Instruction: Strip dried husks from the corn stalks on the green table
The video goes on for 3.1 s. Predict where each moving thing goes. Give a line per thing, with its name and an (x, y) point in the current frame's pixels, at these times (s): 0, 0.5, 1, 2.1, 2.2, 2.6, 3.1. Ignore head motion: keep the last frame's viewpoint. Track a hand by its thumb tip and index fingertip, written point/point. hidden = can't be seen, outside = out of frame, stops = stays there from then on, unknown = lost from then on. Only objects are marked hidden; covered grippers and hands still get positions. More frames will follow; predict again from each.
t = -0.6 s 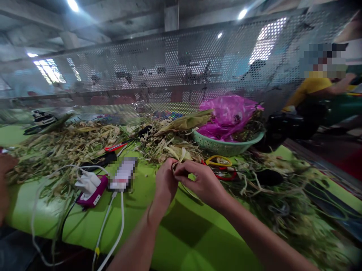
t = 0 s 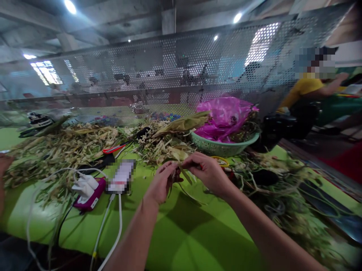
pale dried corn husk piece: (179, 168) (175, 168) (180, 163) stops
left hand: (177, 165)/(177, 166) (178, 163)/(176, 165) (183, 167)/(182, 165) (182, 171)/(182, 173) (185, 171)/(184, 172) (183, 168)/(183, 170) (179, 166)/(178, 171)
right hand: (189, 167)/(184, 168) (182, 172)/(177, 169) (183, 163)/(187, 164) (182, 165)/(182, 165) (182, 164)/(184, 164) (184, 160)/(185, 163) (186, 160)/(188, 159)

